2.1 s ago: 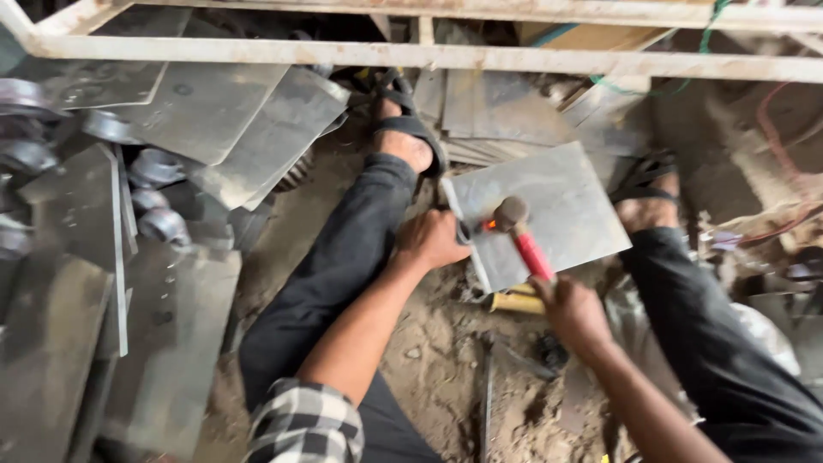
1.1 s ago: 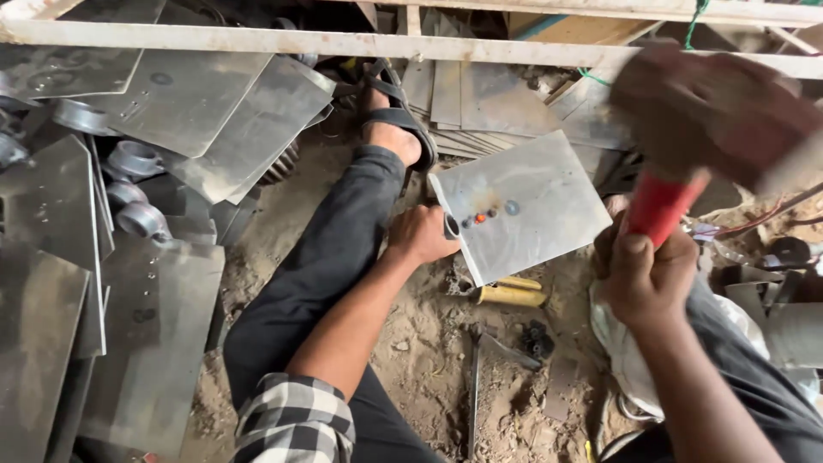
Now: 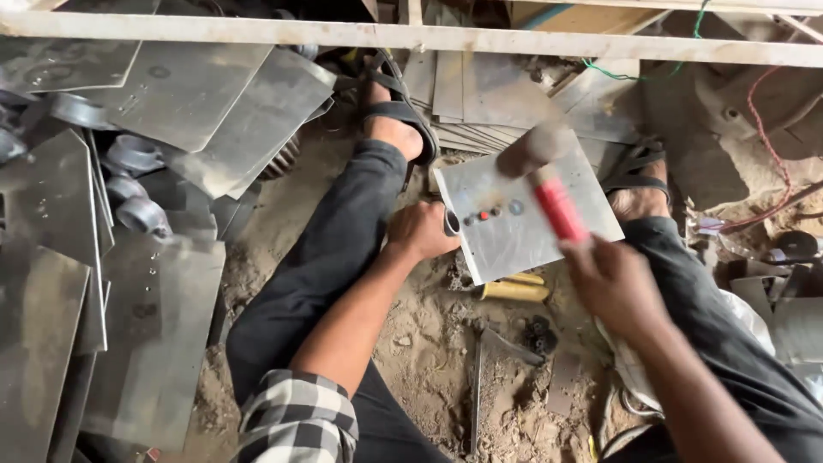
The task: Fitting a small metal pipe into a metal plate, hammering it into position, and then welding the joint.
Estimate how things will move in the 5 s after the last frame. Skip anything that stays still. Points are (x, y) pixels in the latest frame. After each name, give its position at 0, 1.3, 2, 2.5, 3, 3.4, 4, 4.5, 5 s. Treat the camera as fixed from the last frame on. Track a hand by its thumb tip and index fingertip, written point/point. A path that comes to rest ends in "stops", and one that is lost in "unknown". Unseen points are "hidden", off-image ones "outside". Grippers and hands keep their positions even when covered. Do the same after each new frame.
hammer with red-banded handle: (556, 203) (632, 206) (681, 219) (669, 181) (562, 221) (530, 231) (697, 235) (602, 209) (529, 222)
right hand: (568, 247)/(572, 264) (614, 255)/(605, 273) (617, 254)/(607, 272) (651, 235)/(629, 260) (570, 262)/(570, 280) (535, 273)/(547, 291) (638, 273)/(615, 281) (604, 258)/(597, 280) (541, 263)/(547, 286)

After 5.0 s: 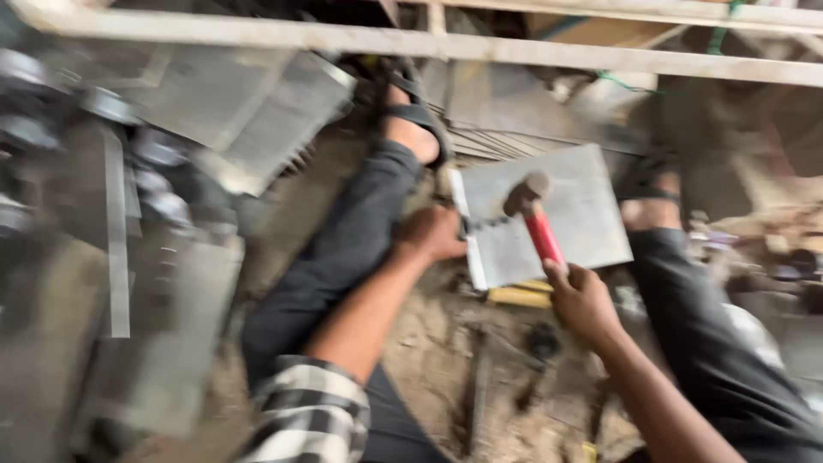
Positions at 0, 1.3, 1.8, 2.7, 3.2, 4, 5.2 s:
hammer with red-banded handle: (540, 231) (571, 219) (575, 230) (687, 225) (615, 220) (657, 264) (638, 266)
metal plate with riveted pipe socket: (541, 216) (528, 227) (556, 218) (544, 219) (539, 224) stops
left hand: (471, 248)/(453, 231) (477, 246)/(469, 226) (476, 250)/(458, 233) (474, 244)/(459, 235) (470, 251)/(453, 234) (475, 256)/(454, 236) (475, 253)/(458, 238)
right hand: (550, 273)/(554, 295) (583, 258)/(584, 288) (568, 281)/(566, 297) (643, 272)/(635, 286) (610, 269)/(603, 290) (605, 292)/(612, 297) (597, 289)/(597, 295)

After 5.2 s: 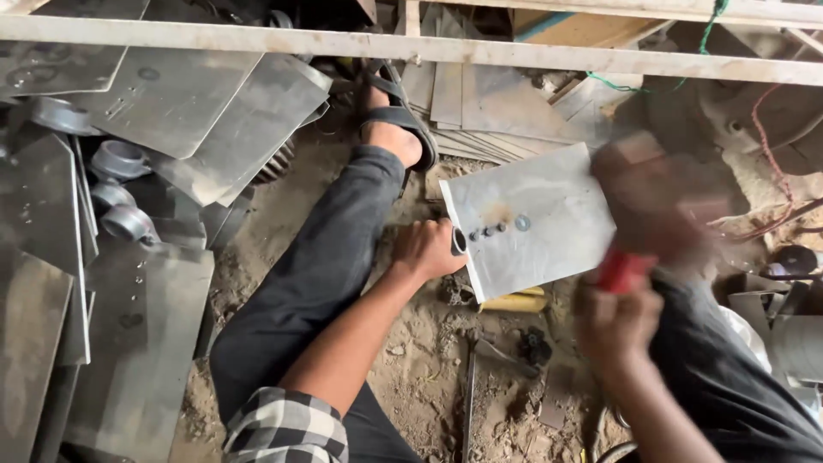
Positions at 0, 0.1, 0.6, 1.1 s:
hammer with red-banded handle: (628, 261) (527, 256) (631, 264) (613, 255)
right hand: (588, 286)/(588, 291) (548, 290)/(560, 291) (602, 284)/(596, 296) (608, 294)/(597, 318)

